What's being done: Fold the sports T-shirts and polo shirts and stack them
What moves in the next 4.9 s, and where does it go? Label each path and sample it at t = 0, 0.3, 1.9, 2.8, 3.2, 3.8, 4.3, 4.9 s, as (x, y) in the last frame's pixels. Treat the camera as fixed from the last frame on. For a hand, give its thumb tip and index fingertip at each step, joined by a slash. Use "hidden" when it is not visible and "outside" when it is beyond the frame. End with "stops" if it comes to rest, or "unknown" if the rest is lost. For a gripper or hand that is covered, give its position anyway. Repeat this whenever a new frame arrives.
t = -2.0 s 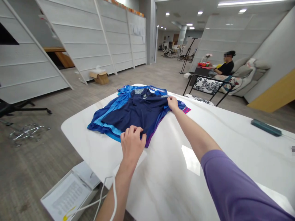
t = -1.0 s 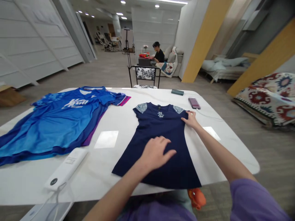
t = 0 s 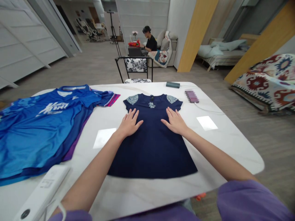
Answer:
navy T-shirt with patterned shoulders: (152, 130) (153, 133) (152, 140) (160, 136) (163, 136) (163, 137) (156, 137) (154, 136)
left hand: (142, 120)/(139, 111) (138, 166)/(134, 150) (131, 188)/(134, 188) (157, 181)/(159, 162) (198, 188)/(197, 175) (203, 182)/(201, 177) (174, 179)/(181, 177) (157, 184)/(160, 183)
right hand: (162, 120)/(166, 108) (173, 170)/(174, 148) (140, 89)/(139, 90) (142, 104)/(144, 99) (177, 97)/(181, 97) (177, 101)/(177, 97) (158, 95)/(154, 93) (147, 100)/(145, 97)

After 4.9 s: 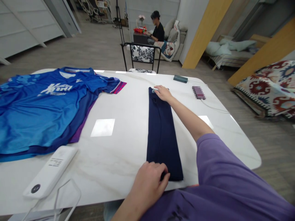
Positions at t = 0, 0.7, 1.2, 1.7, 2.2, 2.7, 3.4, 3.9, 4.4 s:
navy T-shirt with patterned shoulders: (162, 128) (164, 130) (166, 143) (190, 207) (164, 129) (165, 128) (220, 138) (241, 138) (218, 129)
left hand: (165, 172)/(168, 170) (152, 187)/(156, 166) (149, 196)/(156, 194) outside (157, 108)/(154, 102) (173, 142)/(170, 130) (230, 160)/(228, 159) (255, 189)/(257, 178) (107, 135)/(106, 129)
right hand: (155, 91)/(153, 88) (175, 148)/(170, 139) (186, 186)/(177, 184) outside/(212, 218) (168, 108)/(169, 102) (168, 111)/(175, 110) (210, 119)/(210, 116) (221, 123)/(221, 114) (180, 111)/(178, 107)

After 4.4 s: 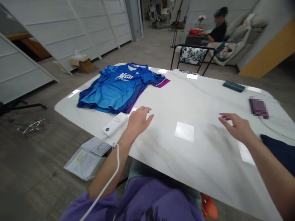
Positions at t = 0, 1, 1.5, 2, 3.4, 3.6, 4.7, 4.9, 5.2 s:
light blue Yantai marathon T-shirt: (120, 87) (110, 83) (111, 84) (138, 102) (194, 129) (197, 129) (186, 134) (183, 133) (182, 132)
left hand: (151, 115)/(151, 111) (115, 101)/(116, 101) (118, 103)/(120, 105) (165, 134)/(166, 137) (177, 110)/(172, 99) (173, 141)/(174, 124) (147, 167)/(147, 156) (146, 160)/(143, 159) (145, 160)/(144, 162)
right hand: (222, 118)/(220, 115) (148, 78)/(149, 79) (151, 80)/(150, 80) (178, 81)/(180, 82) (212, 119)/(220, 108) (205, 159)/(212, 139) (155, 101)/(159, 102) (152, 93)/(159, 92) (156, 87)/(158, 89)

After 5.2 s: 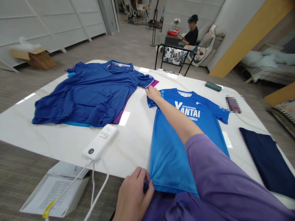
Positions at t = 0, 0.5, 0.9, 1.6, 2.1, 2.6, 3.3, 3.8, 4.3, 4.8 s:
light blue Yantai marathon T-shirt: (182, 138) (200, 142) (197, 143) (191, 138) (201, 139) (198, 146) (203, 145) (191, 143) (187, 139) (189, 136)
left hand: (148, 180)/(148, 183) (190, 195)/(200, 193) (197, 173)/(198, 158) (192, 175)/(187, 148) (203, 170)/(197, 152) (236, 118)/(229, 116) (221, 93)/(218, 98) (186, 101)/(180, 95) (202, 98)/(197, 98) (196, 92)/(192, 92)
right hand: (147, 90)/(148, 91) (193, 89)/(191, 91) (198, 99)/(200, 98) (178, 89)/(177, 88) (219, 137)/(216, 133) (246, 196)/(242, 198) (243, 193)/(243, 193) (203, 199)/(199, 184) (209, 181)/(206, 176) (206, 183)/(205, 177)

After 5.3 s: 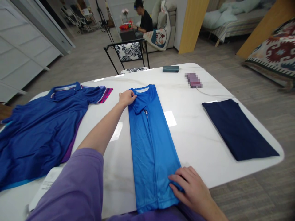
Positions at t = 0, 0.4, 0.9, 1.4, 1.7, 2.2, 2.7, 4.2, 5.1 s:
light blue Yantai marathon T-shirt: (151, 141) (152, 138) (151, 134) (155, 155) (154, 160) (152, 127) (154, 127) (228, 129) (232, 129)
left hand: (137, 96)/(134, 97) (144, 106)/(141, 99) outside/(154, 197) outside outside/(123, 206) (137, 105)/(135, 100) (139, 113)/(134, 107) (216, 107)/(208, 95) (243, 180)/(244, 154)
right hand: (173, 185)/(169, 179) (172, 193)/(169, 180) (183, 197)/(171, 187) outside outside/(189, 206) (155, 103)/(156, 97) (155, 108)/(162, 101) (255, 97)/(259, 94) (234, 106)/(232, 96)

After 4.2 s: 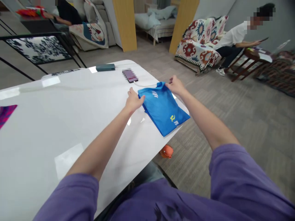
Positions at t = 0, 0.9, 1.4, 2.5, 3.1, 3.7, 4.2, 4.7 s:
light blue Yantai marathon T-shirt: (164, 109) (164, 108) (167, 104) stops
royal blue polo shirt: outside outside outside outside outside (91, 150) (97, 148) (82, 145)
left hand: (143, 95)/(136, 87) (163, 140)/(162, 123) outside unknown
right hand: (165, 82)/(168, 79) (151, 91)/(152, 84) unknown

